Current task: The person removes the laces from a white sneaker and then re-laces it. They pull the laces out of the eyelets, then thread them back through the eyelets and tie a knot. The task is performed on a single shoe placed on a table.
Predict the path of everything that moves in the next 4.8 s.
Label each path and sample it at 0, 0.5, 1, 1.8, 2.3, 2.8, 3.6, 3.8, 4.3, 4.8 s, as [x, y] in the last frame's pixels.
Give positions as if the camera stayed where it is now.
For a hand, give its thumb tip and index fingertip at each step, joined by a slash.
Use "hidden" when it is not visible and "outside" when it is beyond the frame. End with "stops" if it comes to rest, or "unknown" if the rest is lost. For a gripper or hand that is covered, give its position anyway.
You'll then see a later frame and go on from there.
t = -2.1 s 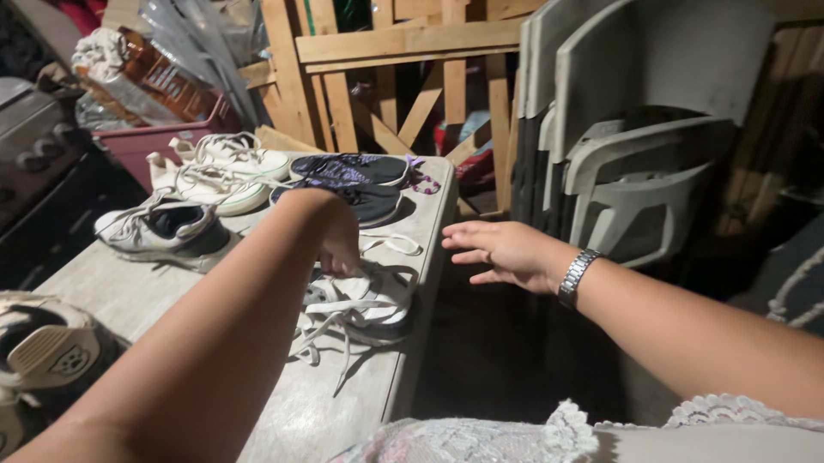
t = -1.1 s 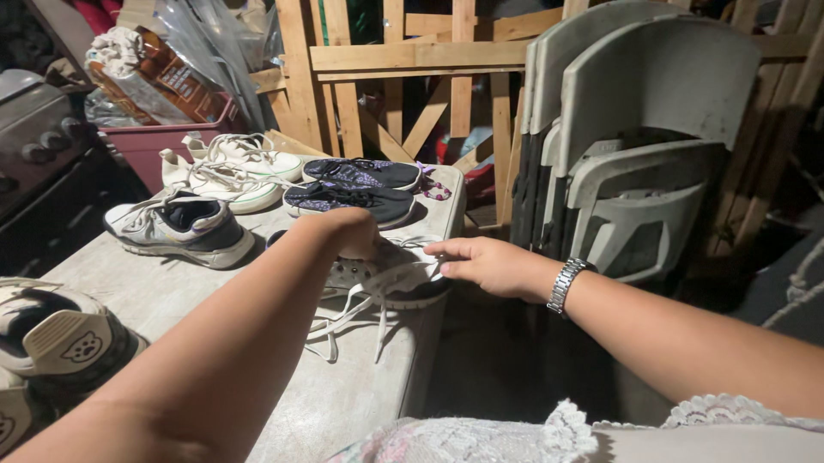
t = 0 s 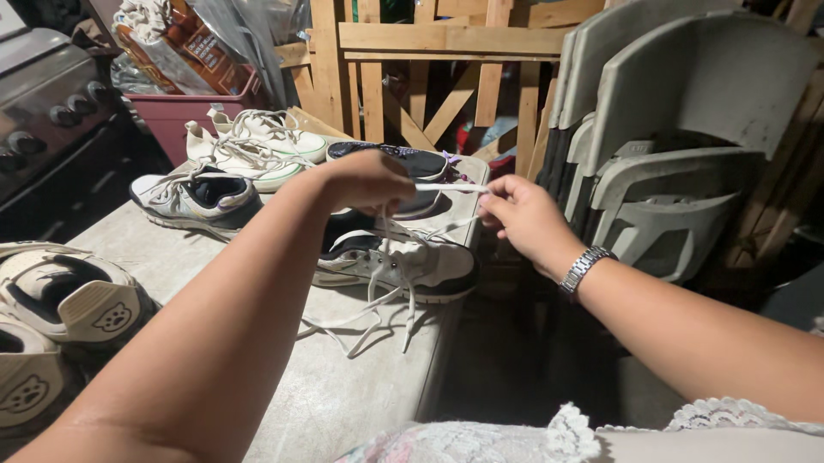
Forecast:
white shoelace: [390, 244] [404, 256] [402, 250] [370, 244] [386, 250] [390, 243] [429, 227] [423, 234] [429, 238] [437, 238]
left hand: [415, 192]/[406, 202] [460, 161]/[444, 153] [395, 173]/[400, 153] [400, 156]/[386, 160] [425, 211]/[401, 224] [428, 171]/[418, 174] [367, 225]/[366, 225] [364, 227]/[365, 228] [359, 218]/[358, 218] [412, 262]/[382, 252]
right hand: [483, 198]/[481, 202] [457, 228]/[464, 208] [463, 204]/[454, 213] [417, 215]/[396, 207] [460, 152]/[446, 161] [413, 217]/[407, 205] [438, 202]/[445, 210] [432, 226]/[434, 234] [443, 228]/[447, 240] [451, 227]/[452, 233]

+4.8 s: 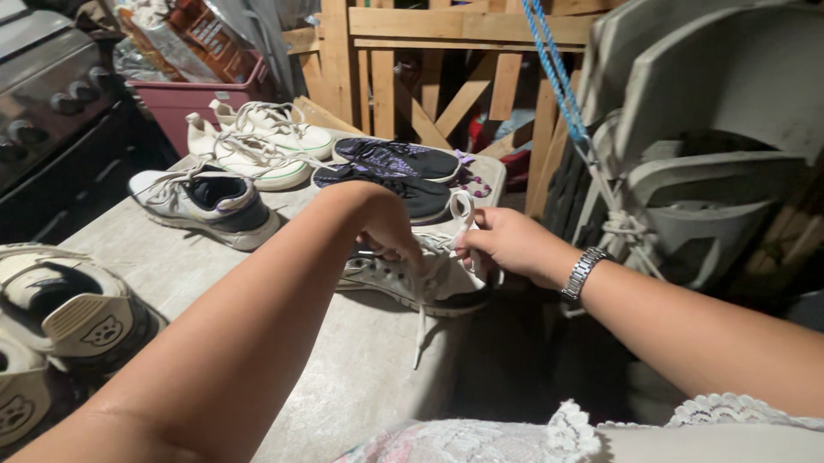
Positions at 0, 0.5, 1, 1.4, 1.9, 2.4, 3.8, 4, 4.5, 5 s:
white sneaker with purple heel: [406, 275] [398, 274] [398, 274] [398, 274] [398, 274] [414, 262] [408, 293] [404, 293] [392, 300] [395, 297]
white shoelace: [444, 251] [450, 257] [446, 256] [410, 249] [408, 266] [407, 281] [407, 299] [405, 299] [395, 302] [402, 311]
left hand: [416, 275]/[384, 263] [409, 263]/[409, 257] [391, 217]/[367, 229] [352, 216]/[349, 220] [314, 218]/[297, 218] [401, 241]/[387, 244] [367, 279]/[406, 282] [383, 274]/[405, 265] [369, 282]/[356, 267] [404, 276]/[375, 270]
right hand: [459, 240]/[461, 246] [475, 248]/[473, 251] [478, 233]/[474, 232] [415, 237]/[408, 225] [470, 234]/[467, 220] [472, 254]/[459, 234] [451, 249]/[443, 255] [451, 249]/[441, 258] [435, 242]/[426, 248] [446, 235]/[436, 243]

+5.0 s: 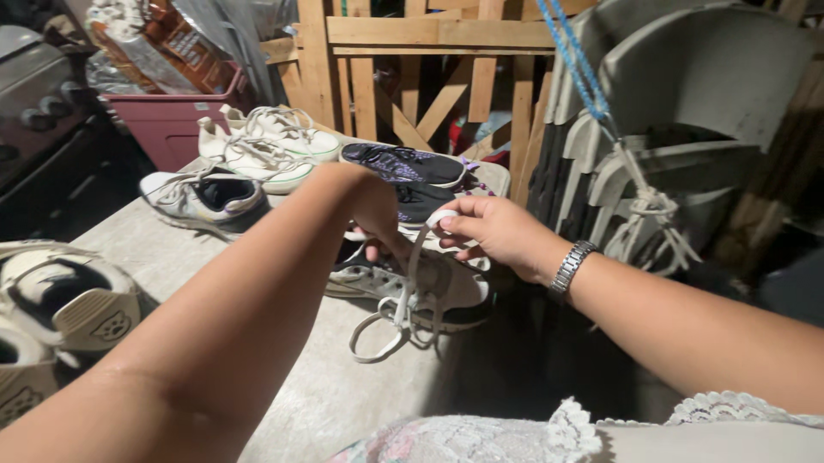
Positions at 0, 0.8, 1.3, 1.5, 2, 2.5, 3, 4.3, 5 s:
white sneaker with purple heel: [402, 283] [402, 283] [391, 260] [390, 262] [385, 260] stops
white shoelace: [406, 293] [424, 273] [429, 267] [438, 264] [433, 253] [427, 251] [432, 238] [424, 214] [407, 224]
left hand: [406, 261]/[378, 258] [418, 205]/[392, 191] [406, 226]/[392, 227] [387, 232]/[381, 232] [360, 228]/[355, 232] [344, 197]/[325, 189] [388, 156]/[383, 156] [432, 136]/[425, 136] [402, 204]/[400, 202]
right hand: [444, 221]/[434, 229] [482, 226]/[471, 218] [471, 263]/[456, 227] [472, 275]/[462, 239] [463, 270]/[456, 249] [464, 217]/[462, 213] [473, 168]/[463, 158] [458, 172]/[443, 166] [388, 182]/[390, 191]

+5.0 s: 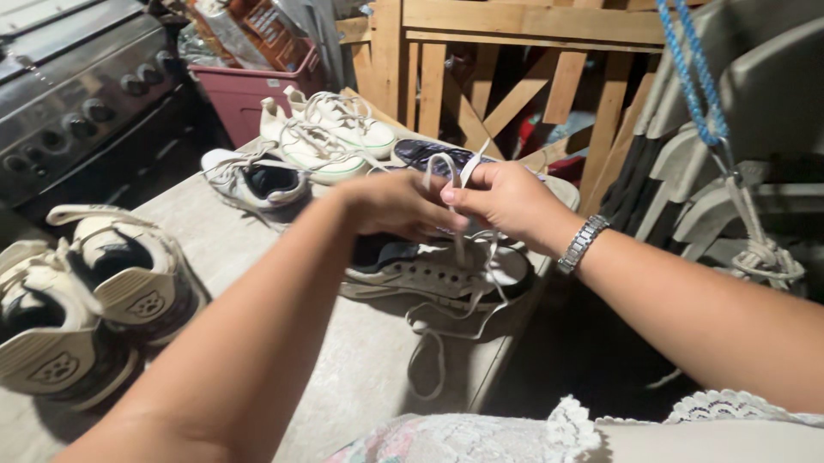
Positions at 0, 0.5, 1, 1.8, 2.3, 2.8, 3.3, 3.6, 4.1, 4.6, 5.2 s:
white sneaker with purple heel: [431, 270] [431, 270] [428, 271] [422, 272] [415, 271] [416, 268] [425, 272] [425, 272] [427, 274] [428, 265] [417, 259]
white shoelace: [463, 244] [458, 258] [449, 251] [440, 245] [431, 253] [443, 250] [470, 246] [467, 238] [463, 238] [459, 213] [426, 227]
left hand: [462, 222]/[459, 217] [440, 218]/[437, 227] [423, 195]/[435, 218] [406, 189]/[414, 213] [356, 175]/[367, 196] [398, 212]/[391, 222] [406, 270]/[399, 243] [415, 247]/[398, 235] [444, 228]/[405, 237] [458, 183]/[448, 223] [373, 153]/[373, 192]
right hand: [448, 196]/[449, 205] [478, 180]/[473, 177] [467, 294]/[464, 231] [465, 290]/[459, 238] [461, 293]/[457, 237] [472, 302]/[454, 227] [500, 225]/[488, 212] [497, 200]/[487, 193] [491, 266]/[491, 246] [471, 293]/[493, 252] [460, 289]/[483, 241]

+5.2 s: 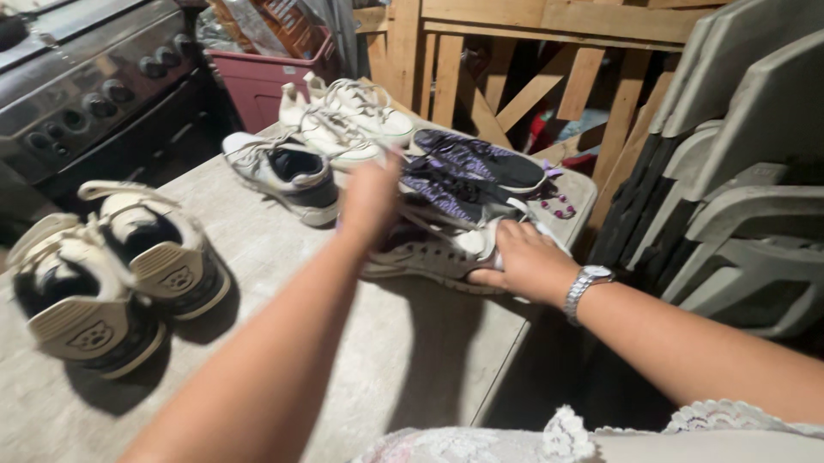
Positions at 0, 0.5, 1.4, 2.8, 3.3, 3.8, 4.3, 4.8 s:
white shoelace: [444, 219] [412, 221] [484, 232] [429, 228] [406, 222] [489, 240] stops
left hand: [396, 143]/[393, 182] [332, 143]/[328, 174] [439, 242]/[426, 228] [378, 208]/[376, 201] [340, 206]/[336, 201] [424, 218]/[420, 213] [430, 247]/[457, 241] [444, 244]/[451, 233]

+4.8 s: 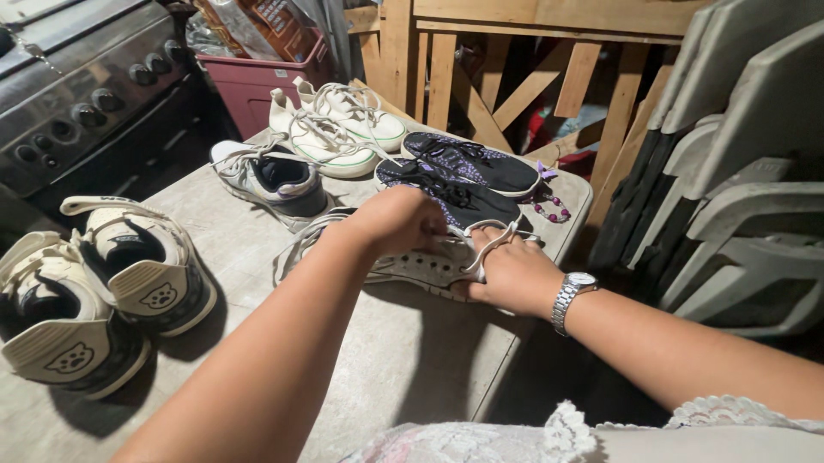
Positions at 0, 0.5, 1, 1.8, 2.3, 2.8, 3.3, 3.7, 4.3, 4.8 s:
white shoelace: [483, 247] [455, 239] [401, 227] [469, 241] [472, 246] [425, 237] [436, 243] [448, 244] [462, 256] [463, 257]
left hand: [434, 250]/[441, 238] [388, 234]/[389, 228] [345, 213]/[344, 207] [425, 247]/[429, 236] [429, 244]/[429, 237] [386, 232]/[387, 227] [402, 235]/[402, 225] [437, 250]/[448, 223] [448, 263]/[453, 257] [437, 250]/[467, 260]
right hand: [470, 292]/[477, 231] [463, 289]/[483, 228] [463, 289]/[483, 236] [472, 289]/[474, 230] [470, 292]/[475, 233] [458, 290]/[475, 231] [477, 282]/[469, 228] [477, 274]/[466, 265] [475, 265]/[464, 251] [478, 267]/[481, 266]

